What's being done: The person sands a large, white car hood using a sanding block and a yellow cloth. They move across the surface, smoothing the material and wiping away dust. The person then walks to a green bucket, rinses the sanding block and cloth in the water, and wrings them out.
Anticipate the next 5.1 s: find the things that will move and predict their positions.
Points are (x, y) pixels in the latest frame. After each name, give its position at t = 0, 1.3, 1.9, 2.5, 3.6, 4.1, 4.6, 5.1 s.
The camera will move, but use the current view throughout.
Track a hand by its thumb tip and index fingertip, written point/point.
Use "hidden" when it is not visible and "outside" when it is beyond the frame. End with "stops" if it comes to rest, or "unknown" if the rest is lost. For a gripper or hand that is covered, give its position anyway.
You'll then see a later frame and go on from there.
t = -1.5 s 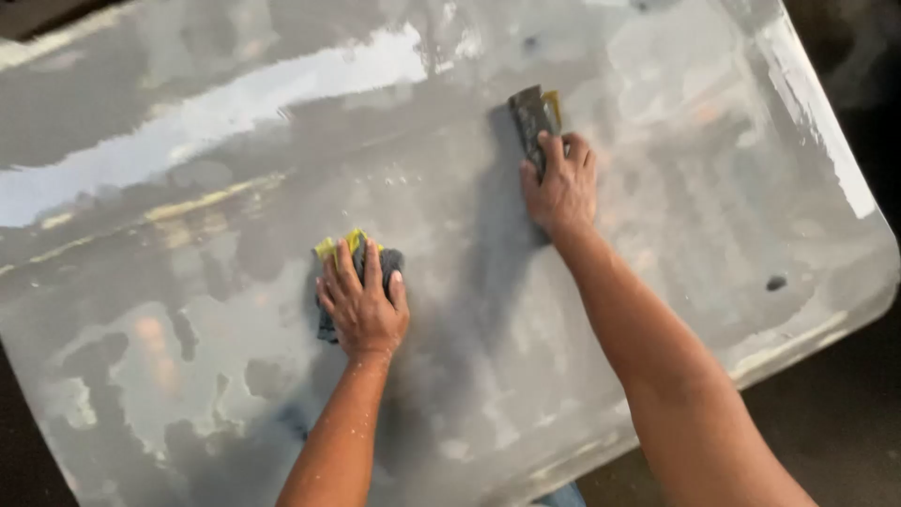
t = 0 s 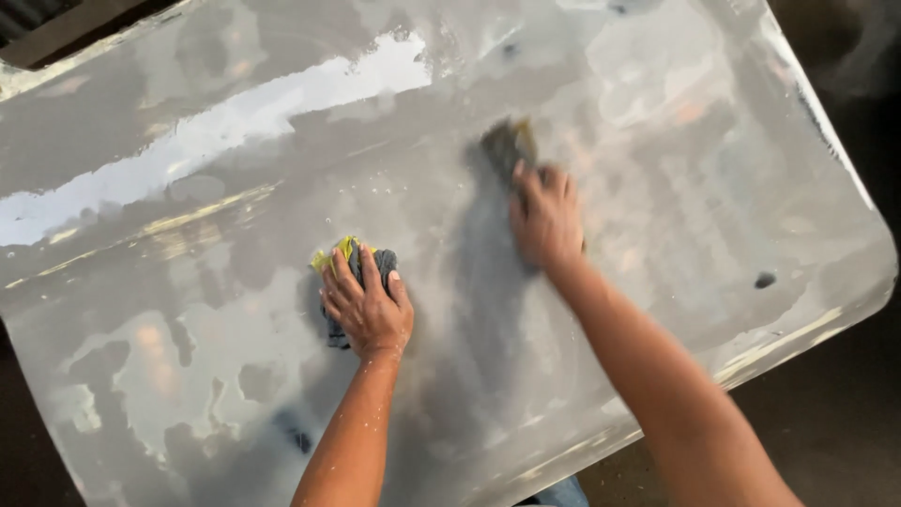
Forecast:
sanding block wrapped in dark sandpaper: (524, 175) (509, 208) (532, 229) (590, 230) (669, 244) (755, 183) stops
yellow and gray cloth: (353, 284) (352, 283) (349, 287) (347, 283) (497, 299) (552, 134) (433, 265) (599, 190)
left hand: (393, 273)/(361, 243) (392, 272)/(359, 243) (394, 276)/(364, 246) (392, 275)/(362, 245) (531, 309)/(516, 268) (587, 143)/(575, 101) (463, 262)/(438, 230) (635, 218)/(640, 179)
right hand: (516, 201)/(522, 164) (502, 240)/(508, 203) (523, 253)/(529, 223) (566, 254)/(584, 226) (666, 268)/(668, 239) (730, 206)/(755, 175) (733, 199)/(759, 171) (734, 204)/(762, 174)

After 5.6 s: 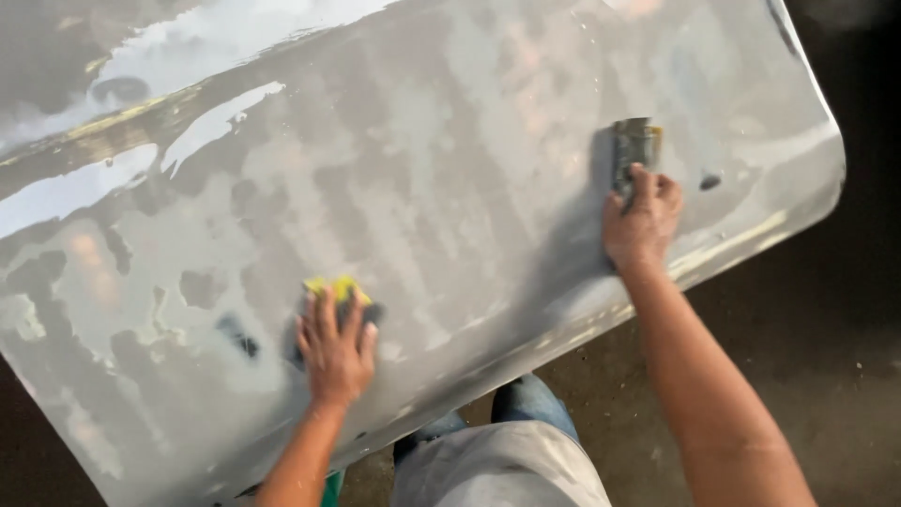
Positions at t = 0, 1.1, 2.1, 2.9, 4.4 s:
sanding block wrapped in dark sandpaper: (632, 176) (370, 287) (311, 325) (488, 203) (541, 210)
yellow and gray cloth: (334, 315) (363, 349) (474, 296) (560, 248) (575, 263)
left hand: (372, 326)/(356, 292) (377, 376)/(375, 339) (301, 358)/(311, 325) (487, 226)/(506, 202) (531, 233)/(560, 210)
right hand: (613, 199)/(637, 168) (372, 308)/(351, 292) (469, 306)/(485, 273) (538, 250)/(567, 227) (562, 265)/(591, 252)

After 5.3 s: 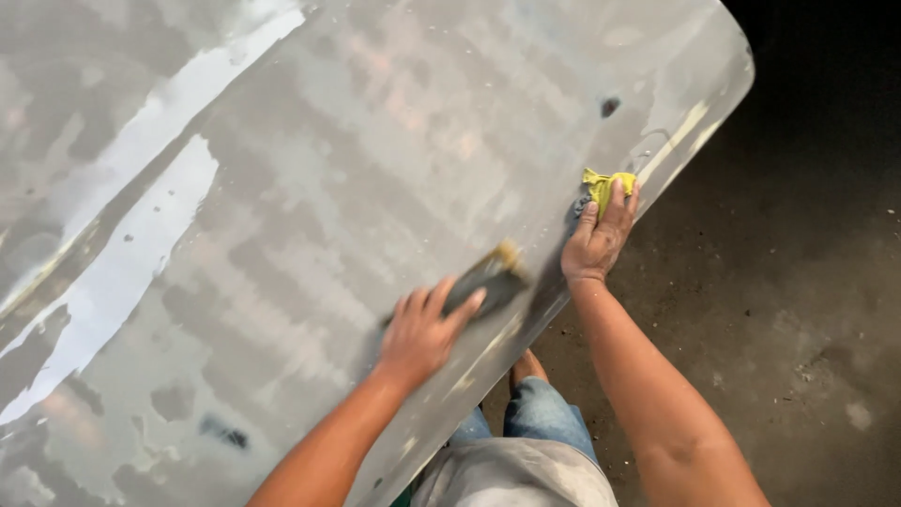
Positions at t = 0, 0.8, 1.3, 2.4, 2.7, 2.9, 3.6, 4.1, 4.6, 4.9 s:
sanding block wrapped in dark sandpaper: (458, 296) (399, 312) (385, 69) (395, 286) (302, 87) (365, 178) (348, 159) (335, 140) (312, 406) (249, 435)
yellow and gray cloth: (602, 199) (536, 207) (514, 166) (500, 150) (492, 150) (503, 147) (471, 206) (470, 204) (454, 145) (312, 378)
left hand: (454, 323)/(481, 294) (407, 343)/(415, 310) (406, 97)/(398, 52) (394, 307)/(405, 275) (333, 113)/(315, 67) (379, 207)/(374, 169) (370, 183)/(352, 141) (358, 161)/(342, 120) (336, 431)/(326, 403) (275, 447)/(250, 427)
right hand: (591, 205)/(616, 179) (518, 214)/(538, 178) (487, 184)/(503, 141) (471, 175)/(483, 123) (467, 172)/(482, 120) (475, 172)/(490, 122) (443, 234)/(451, 180) (444, 236)/(453, 181) (420, 169)/(443, 112) (299, 425)/(272, 384)

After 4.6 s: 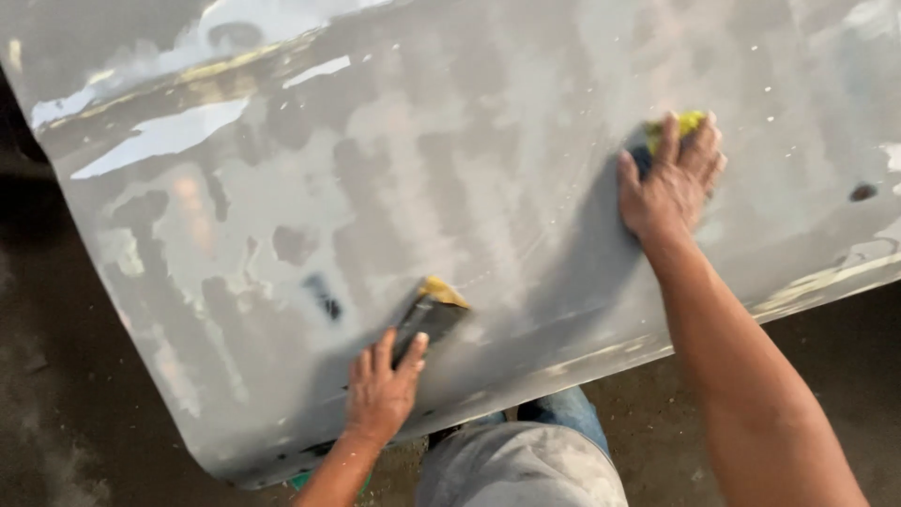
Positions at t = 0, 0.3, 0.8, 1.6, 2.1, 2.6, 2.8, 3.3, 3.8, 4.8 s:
sanding block wrapped in dark sandpaper: (411, 335) (346, 335) (497, 294) (669, 237) (566, 284) (846, 96) outside (882, 133) outside outside
yellow and gray cloth: (670, 148) (416, 317) (615, 319) (717, 315) outside outside outside outside outside outside
left hand: (422, 367)/(428, 337) (362, 358)/(352, 329) (496, 321)/(517, 294) (654, 268)/(691, 240) (572, 309)/(588, 279) (829, 132)/(867, 88) (865, 6)/outside (871, 173)/outside outside outside
right hand: (621, 158)/(674, 112) (396, 347)/(387, 298) (581, 304)/(632, 294) (642, 306)/(700, 294) (828, 190)/(892, 167) (842, 246)/(881, 204) outside outside outside outside

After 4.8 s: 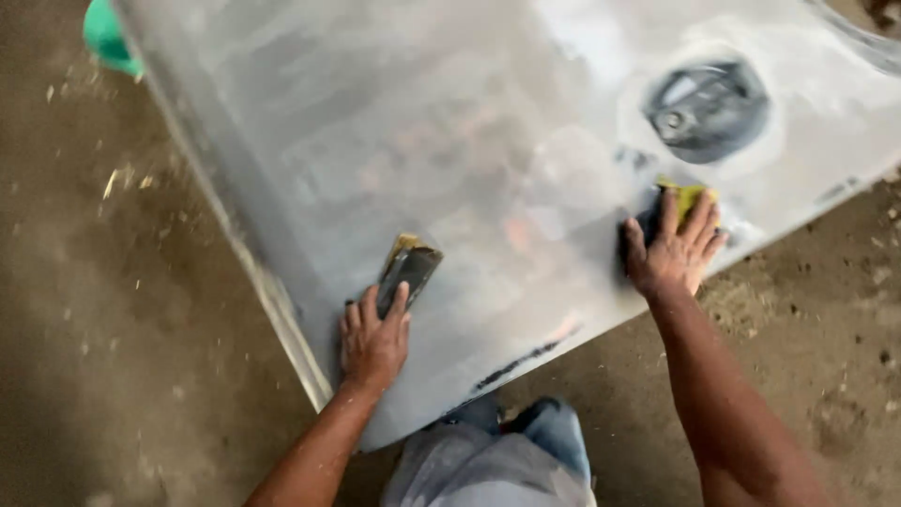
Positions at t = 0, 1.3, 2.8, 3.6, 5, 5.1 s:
sanding block wrapped in dark sandpaper: (394, 290) (385, 335) (399, 335) (396, 359) (416, 360) (418, 359)
yellow and gray cloth: (676, 215) (655, 166) stops
left hand: (402, 323)/(399, 288) (410, 353)/(385, 329) (423, 352)/(400, 329) (421, 369)/(396, 346) (442, 370)/(417, 347) (444, 372)/(420, 349)
right hand: (617, 226)/(660, 190) (519, 401)/(474, 366) (481, 325)/(453, 253) (387, 213)/(376, 155) (521, 271)/(531, 202) (520, 307)/(526, 239)

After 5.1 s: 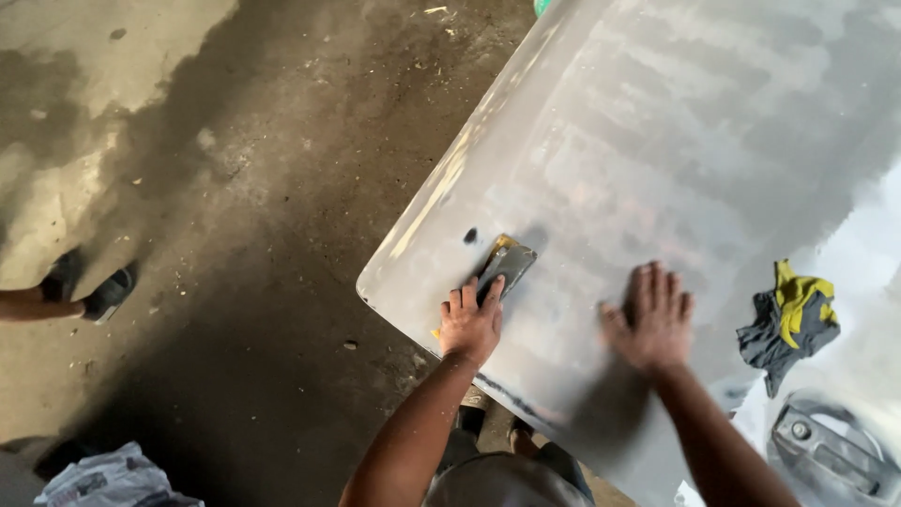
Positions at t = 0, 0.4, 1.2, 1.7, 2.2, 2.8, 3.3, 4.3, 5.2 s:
sanding block wrapped in dark sandpaper: (490, 283) (491, 293) (477, 297) (479, 302) (476, 294) (477, 296) (512, 309) (568, 355) (565, 356)
yellow and gray cloth: (788, 323) (788, 323) (745, 275) (673, 358) (725, 337) (728, 333) (732, 331) (742, 339) (739, 340)
left hand: (498, 309)/(499, 277) (500, 320)/(502, 288) (488, 320)/(489, 290) (487, 325)/(489, 293) (484, 317)/(484, 285) (487, 319)/(485, 287) (518, 341)/(527, 306) (570, 388)/(587, 358) (566, 386)/(583, 356)
right hand: (606, 307)/(651, 265) (521, 366)/(534, 325) (701, 251)/(754, 229) (650, 372)/(657, 335) (689, 324)/(716, 302) (691, 321)/(718, 295) (697, 319)/(725, 294) (710, 329)/(734, 303) (700, 325)/(727, 304)

